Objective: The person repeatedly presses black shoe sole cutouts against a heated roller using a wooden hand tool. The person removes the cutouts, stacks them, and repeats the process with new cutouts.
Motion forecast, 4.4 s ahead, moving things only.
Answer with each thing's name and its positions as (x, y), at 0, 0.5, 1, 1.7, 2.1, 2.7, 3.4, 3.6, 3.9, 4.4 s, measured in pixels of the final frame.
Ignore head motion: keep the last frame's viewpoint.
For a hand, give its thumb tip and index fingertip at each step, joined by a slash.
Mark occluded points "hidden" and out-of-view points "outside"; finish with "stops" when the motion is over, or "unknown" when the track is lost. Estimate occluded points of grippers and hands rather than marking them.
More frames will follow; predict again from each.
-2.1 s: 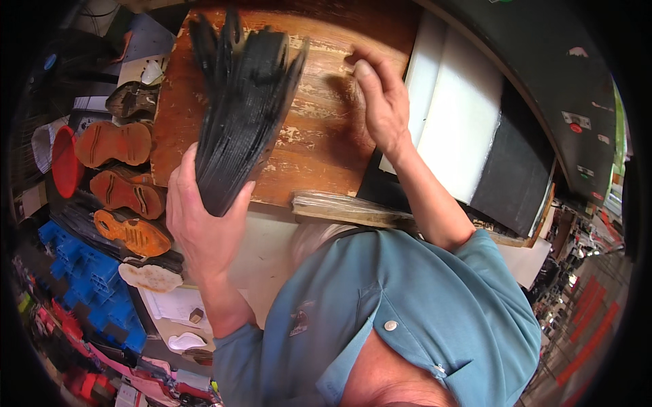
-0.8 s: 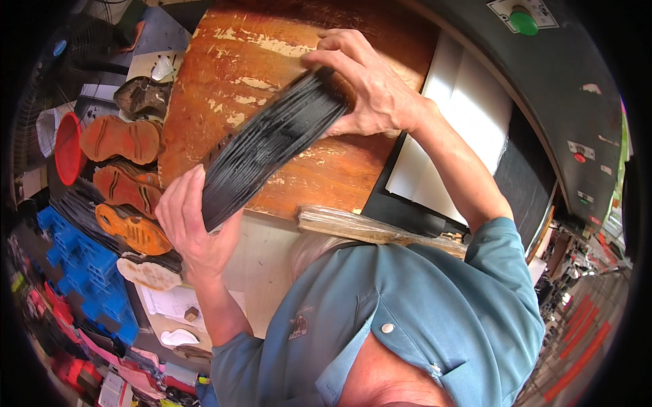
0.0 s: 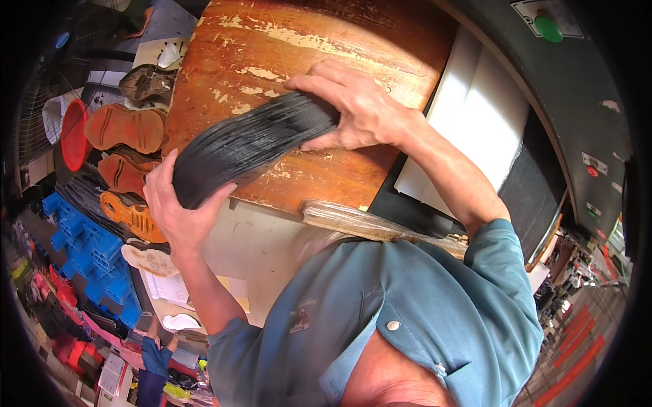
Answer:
stack of black sole cutouts: (253, 140) (294, 160) (299, 171) (292, 184) (284, 169) (299, 137) (335, 183) (346, 183) (340, 175) (317, 138)
left hand: (226, 184)/(173, 148) (264, 200)/(207, 157) (265, 220)/(235, 198) (259, 209)/(215, 162) (255, 205)/(161, 154) (271, 147)/(214, 123) (324, 193)/(314, 132) (329, 186)/(318, 132) (321, 182)/(296, 145) (296, 159)/(258, 106)
right hand: (311, 145)/(289, 83) (356, 163)/(339, 80) (361, 157)/(357, 117) (364, 170)/(358, 106) (410, 154)/(437, 83) (372, 167)/(381, 110) (411, 190)/(403, 159) (414, 183)/(406, 153) (414, 167)/(420, 131) (373, 154)/(387, 69)

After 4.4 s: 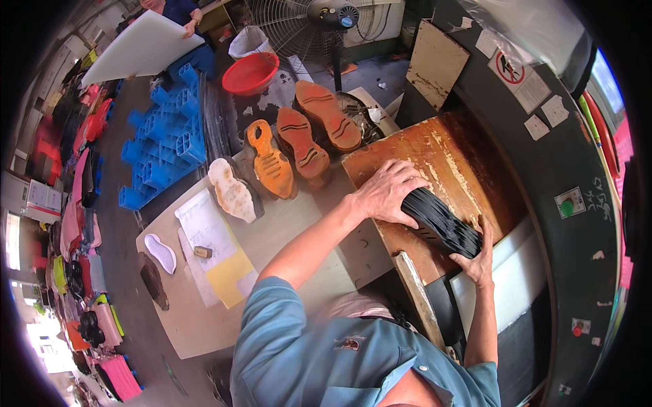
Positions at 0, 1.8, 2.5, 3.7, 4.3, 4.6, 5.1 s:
stack of black sole cutouts: (438, 219) (362, 312) (297, 260) (291, 264) stops
black rubber sheet: (522, 351) (522, 351) (522, 351) (522, 351) (522, 351) (505, 367) (504, 376)
left hand: (413, 225)/(427, 182) (342, 323)/(329, 294) (289, 276)/(281, 280) (309, 283)/(300, 264) (486, 344)/(503, 326) (484, 338)/(503, 321) (499, 307)/(501, 289)
right hand: (446, 257)/(481, 215) (383, 329)/(385, 292) (314, 246)/(318, 233) (347, 302)/(348, 290) (501, 388)/(512, 390) (495, 396)/(503, 401) (500, 404)/outside

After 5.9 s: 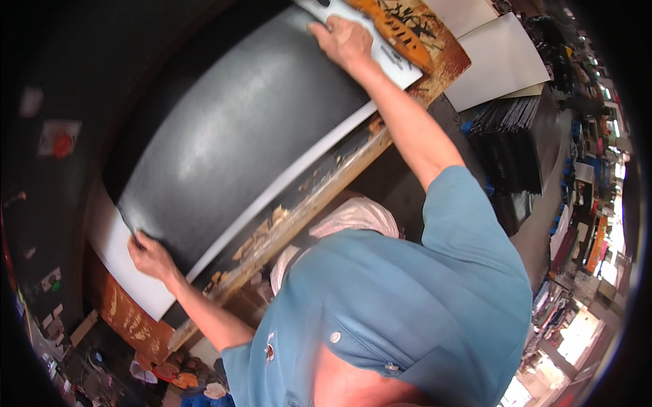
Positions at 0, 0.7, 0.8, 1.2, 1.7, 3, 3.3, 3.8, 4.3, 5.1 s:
black rubber sheet: (239, 137) (251, 116) (246, 120) (241, 129) (246, 135) stops
orange sole-shaped cutting die: (392, 28) (392, 28) (369, 8) (377, 19) (291, 61) (165, 186) (178, 213) stops
wooden sliding press table with white board: (244, 158) (244, 158) (244, 158) (244, 158) (244, 158) (244, 158) (252, 153) (252, 148) (245, 171) (225, 205)
left hand: (137, 232)/(133, 234) (149, 228)/(135, 230) (158, 223)/(141, 222) (162, 217)/(142, 219) (166, 215)/(145, 217) (153, 253)/(137, 237) (200, 282)/(204, 279) (210, 248)/(214, 258) (210, 244)/(213, 252) (256, 275)/(258, 282)
right hand: (307, 26)/(330, 36) (314, 31)/(327, 30) (354, 32)/(366, 12) (391, 57)/(396, 21) (317, 120)/(313, 68) (173, 244)/(148, 212) (188, 225)/(171, 193) outside (311, 121)/(315, 118) (331, 170)/(333, 169)

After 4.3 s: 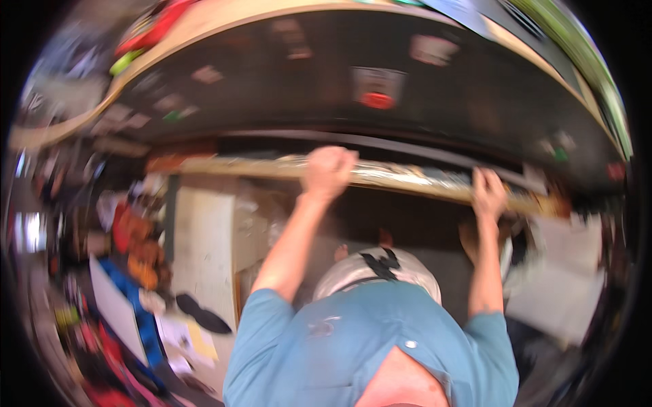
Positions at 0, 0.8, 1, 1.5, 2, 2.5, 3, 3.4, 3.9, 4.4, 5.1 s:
orange sole-shaped cutting die: (336, 122) (336, 122) (336, 122) (347, 180) (371, 191) (378, 202) (373, 193) (365, 196) (349, 221) stops
wooden sliding press table with white board: (372, 168) (339, 169) (335, 184) (359, 223) (359, 223) (359, 223) (359, 223) (372, 225) (384, 229) (379, 217) (373, 226)
black slotted sole cutout: hidden hidden hidden hidden (370, 194) (180, 192) (180, 206) stops
left hand: (353, 154)/(343, 163) (343, 215)/(334, 221) (318, 234)/(317, 237) (303, 225)/(304, 207) (341, 236)/(343, 217) (176, 218)/(166, 216) (292, 249)/(295, 241) (344, 283)/(344, 283) (325, 258)/(320, 262) (329, 230)/(317, 237) (331, 262)/(322, 269)
right hand: (477, 172)/(478, 173) (460, 211)/(459, 212) (368, 205)/(380, 178) (320, 236)/(340, 193) (363, 232)/(365, 188) (365, 244)/(380, 200) (360, 241)/(368, 205) (351, 235)/(364, 202) (536, 232)/(533, 232) (452, 245)/(454, 249) (448, 266)/(447, 267)

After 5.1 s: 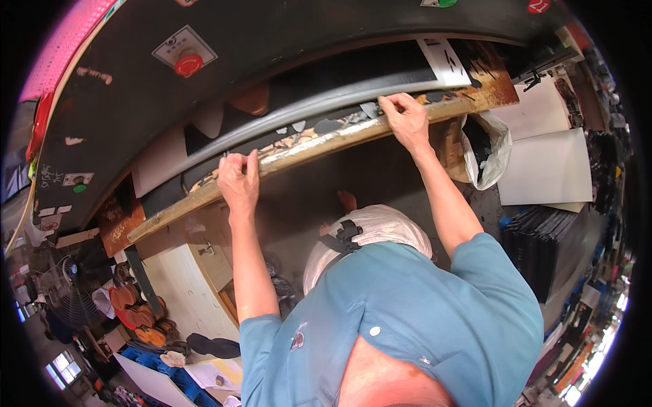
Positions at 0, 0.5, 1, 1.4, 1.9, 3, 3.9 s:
orange sole-shaped cutting die: (251, 100) (256, 136) (280, 126) (286, 120) (308, 111) (308, 141) hidden
wooden sliding press table with white board: (301, 127) (299, 158) (299, 158) (299, 158) (299, 158) (322, 169) (319, 177)
black slotted sole cutout: hidden hidden (233, 121) (212, 146) (130, 213) hidden hidden
left hand: (254, 153)/(246, 164) (237, 172)/(233, 153) (291, 178)/(266, 145) (207, 189)/(211, 187) (130, 239)/(123, 242) (280, 219)/(278, 221) (270, 207)/(264, 215)
right hand: (381, 98)/(384, 103) (258, 188)/(256, 135) (288, 157)/(283, 119) (297, 140)/(288, 112) (311, 159)/(307, 116) (425, 72)/(425, 81) (396, 163)/(402, 168)

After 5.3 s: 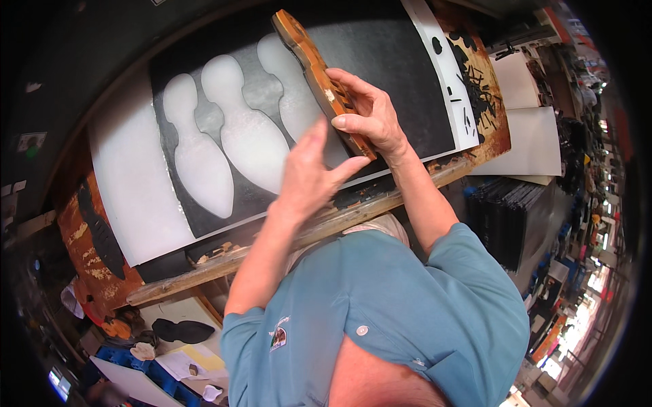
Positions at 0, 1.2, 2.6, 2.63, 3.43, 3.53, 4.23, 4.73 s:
orange sole-shaped cutting die: (321, 81) (346, 69) hidden hidden (301, 126) (301, 126) (308, 140) (329, 137)
wooden sliding press table with white board: (280, 137) (280, 137) (336, 167) (337, 166) (294, 187) (277, 179) (260, 182) (260, 182)
black slotted sole cutout: hidden (98, 214) hidden hidden hidden (126, 259) stops
black slotted sole cutout: hidden hidden hidden hidden hidden hidden (282, 132) (202, 172)
left hand: (355, 158)/(322, 111) (107, 220)/(102, 225) (296, 189)/(288, 197) (295, 188)/(286, 196) (278, 219)/(273, 223) (275, 220)/(271, 222) (316, 187)/(298, 159) (192, 201)/(191, 195)
right hand: (338, 121)/(327, 75) (349, 122)/(350, 79) (403, 146)/(407, 150) (403, 146)/(407, 150) (364, 174)/(369, 168) (323, 175)/(335, 149) (311, 178)/(309, 137) (334, 173)/(331, 132)

